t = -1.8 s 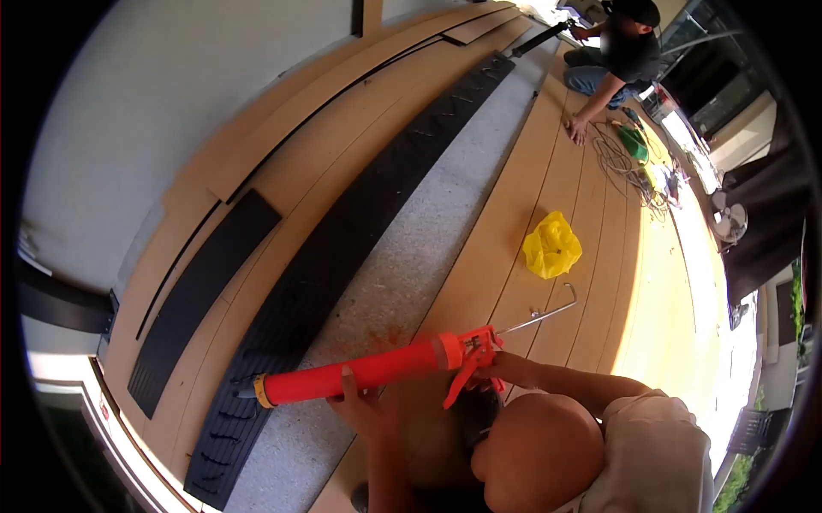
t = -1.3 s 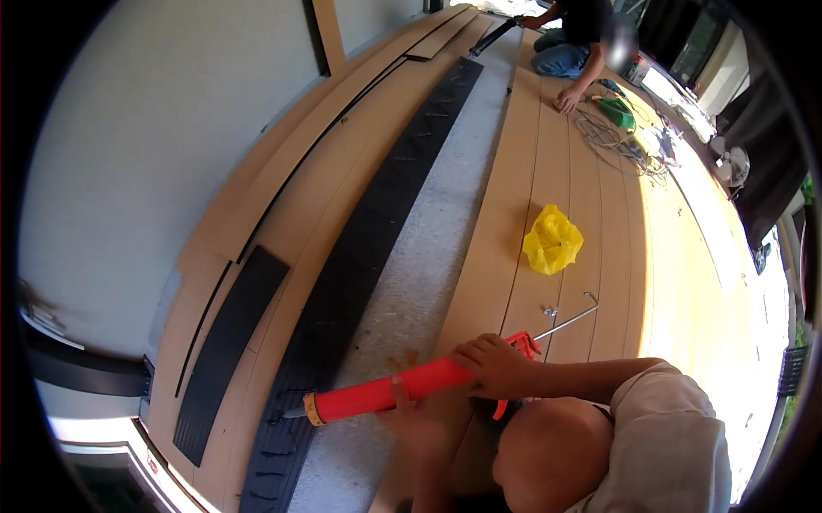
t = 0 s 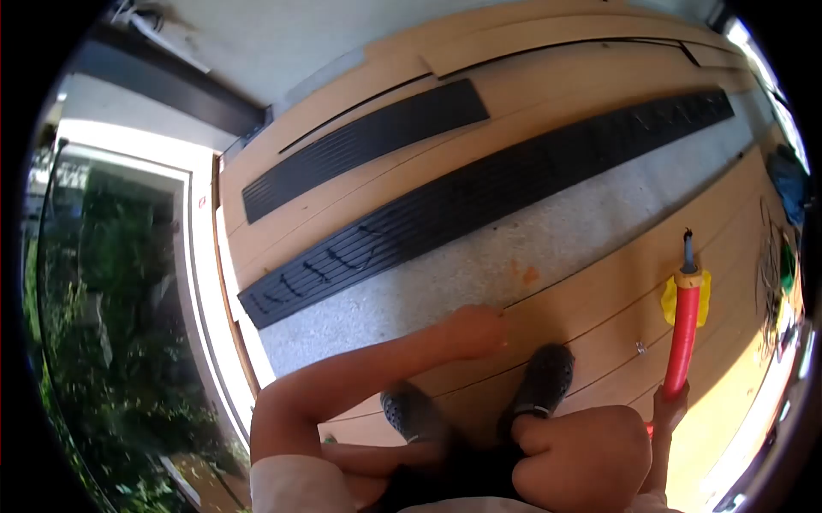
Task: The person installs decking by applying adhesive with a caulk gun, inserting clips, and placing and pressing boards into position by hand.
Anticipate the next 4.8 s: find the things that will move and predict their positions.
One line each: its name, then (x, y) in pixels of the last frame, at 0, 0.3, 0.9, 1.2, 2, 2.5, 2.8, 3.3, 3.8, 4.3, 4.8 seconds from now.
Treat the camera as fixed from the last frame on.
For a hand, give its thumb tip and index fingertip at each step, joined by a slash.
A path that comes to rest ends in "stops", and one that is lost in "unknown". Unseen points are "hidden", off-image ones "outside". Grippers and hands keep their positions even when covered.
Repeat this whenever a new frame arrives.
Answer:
red caulk gun: (681, 353) (634, 228) (194, 475) outside (301, 473) (302, 468) (303, 468) (304, 469) (305, 467) (306, 464) (302, 462)
left hand: (503, 344)/(499, 331) (458, 356)/(455, 318) (196, 461)/(201, 454) outside (316, 476)/(307, 476) (316, 470)/(308, 470) (314, 469)/(306, 470) (316, 469)/(307, 470) (312, 463)/(306, 469) (313, 457)/(308, 465) (310, 457)/(304, 465)
right hand: (664, 389)/(684, 376) (635, 303)/(655, 271) (291, 436)/(256, 429) (361, 379)/(341, 378) (419, 348)/(419, 341) (412, 349)/(407, 337) (417, 349)/(411, 336) (427, 343)/(421, 332) (430, 345)/(422, 334) (436, 339)/(429, 326) (440, 341)/(435, 328)

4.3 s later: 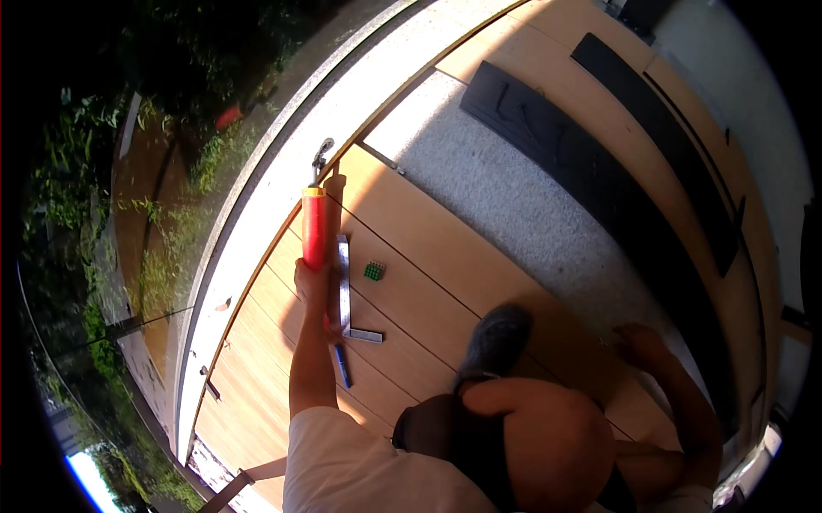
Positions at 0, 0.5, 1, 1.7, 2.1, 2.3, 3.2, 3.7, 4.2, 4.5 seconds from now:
red caulk gun: (315, 263) (315, 257) (318, 265) (342, 270) (361, 274) stops
long tan decking board with black ribbed underside: (636, 212) (636, 212) (636, 212) (636, 212) (636, 212) (636, 212) (651, 270) (679, 310) (681, 319) (659, 303)

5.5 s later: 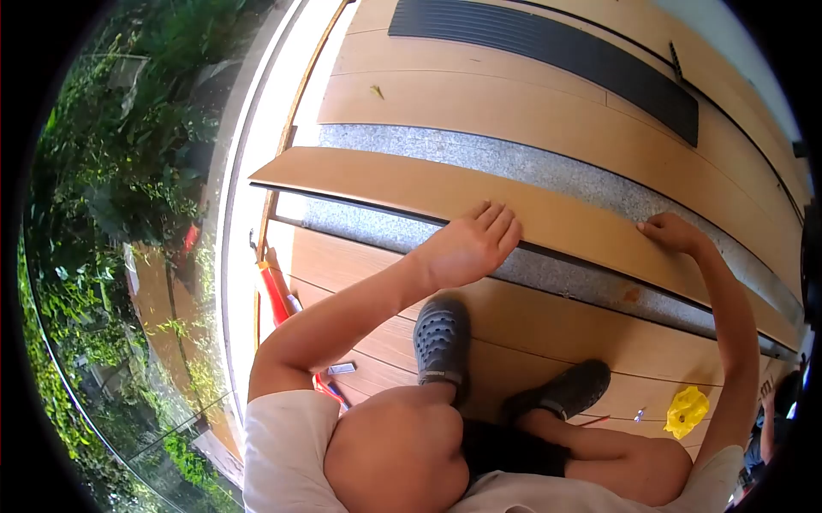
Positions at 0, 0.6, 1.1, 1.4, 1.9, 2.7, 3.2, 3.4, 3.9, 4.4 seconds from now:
long tan decking board with black ribbed underside: (565, 227) (549, 245) (535, 244) (565, 260) (665, 289) (512, 247) (521, 244) (524, 246) (505, 244) (498, 245)
left hand: (499, 243)/(510, 223) (485, 277)/(502, 258) (466, 273)/(484, 252) (460, 273)/(481, 251) (461, 258)/(471, 238) (429, 211)/(420, 187) (421, 248)/(435, 200) (420, 244)/(437, 197) (414, 246)/(426, 196) (420, 232)/(416, 191)
right hand: (641, 228)/(651, 238) (635, 242)/(645, 246) (617, 238)/(625, 241) (609, 241)/(617, 247) (591, 237)/(603, 237) (582, 230)/(597, 234) (582, 229)/(595, 233) (582, 229)/(595, 233) (573, 228)/(589, 235) (565, 229)/(580, 235)

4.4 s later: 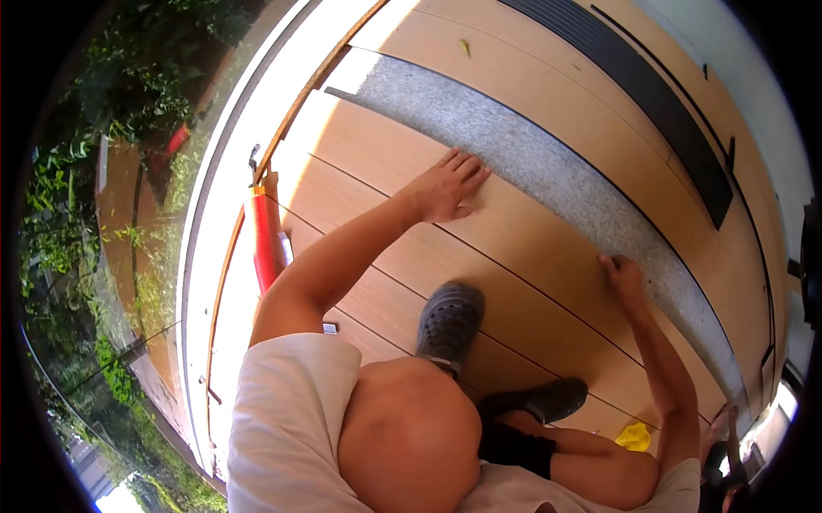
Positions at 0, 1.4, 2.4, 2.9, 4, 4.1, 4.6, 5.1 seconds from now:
long tan decking board with black ribbed underside: (542, 250) (543, 255) (620, 314) (616, 310) (639, 329) (642, 324) (543, 263) (543, 263)
left hand: (474, 211)/(487, 168) (477, 187)/(479, 157) (473, 182)/(477, 156) (484, 189)/(484, 160) stops
right hand: (603, 257)/(610, 266) (655, 304)/(656, 307) (648, 300)/(652, 307) (699, 302)/(715, 303) (659, 312)/(682, 308) (647, 316)/(670, 309) (610, 346)/(636, 334) (583, 378)/(603, 363)

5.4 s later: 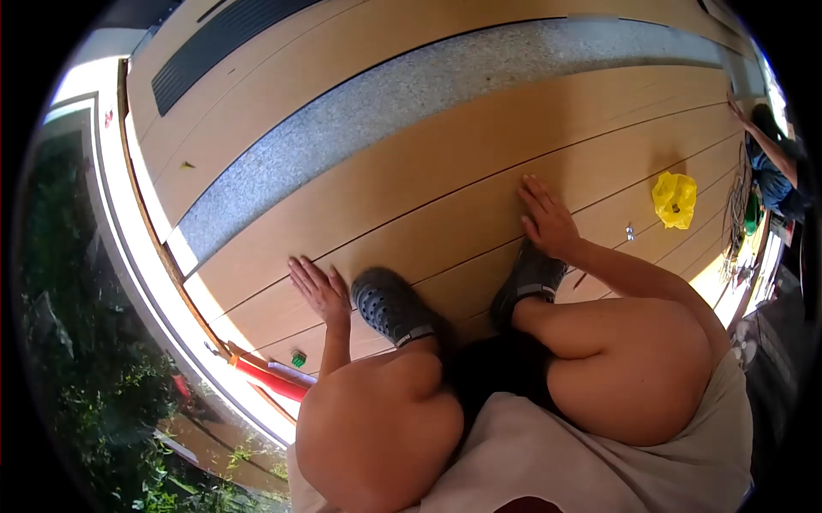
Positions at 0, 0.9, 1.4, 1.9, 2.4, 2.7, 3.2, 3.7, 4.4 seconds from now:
left hand: (332, 269)/(302, 258) (315, 276)/(286, 266) (264, 268)/(237, 266) (272, 267)/(246, 266) (280, 286)/(255, 294) (276, 288)/(248, 300) (273, 288)/(247, 303) (302, 289)/(260, 294) (306, 277)/(282, 267)
right hand: (528, 219)/(523, 192) (529, 213)/(516, 188) (536, 218)/(529, 192) (538, 217)/(532, 195) (532, 218)/(518, 195) (535, 218)/(519, 194) (533, 215)/(520, 193) (536, 225)/(526, 205) (541, 236)/(534, 217)

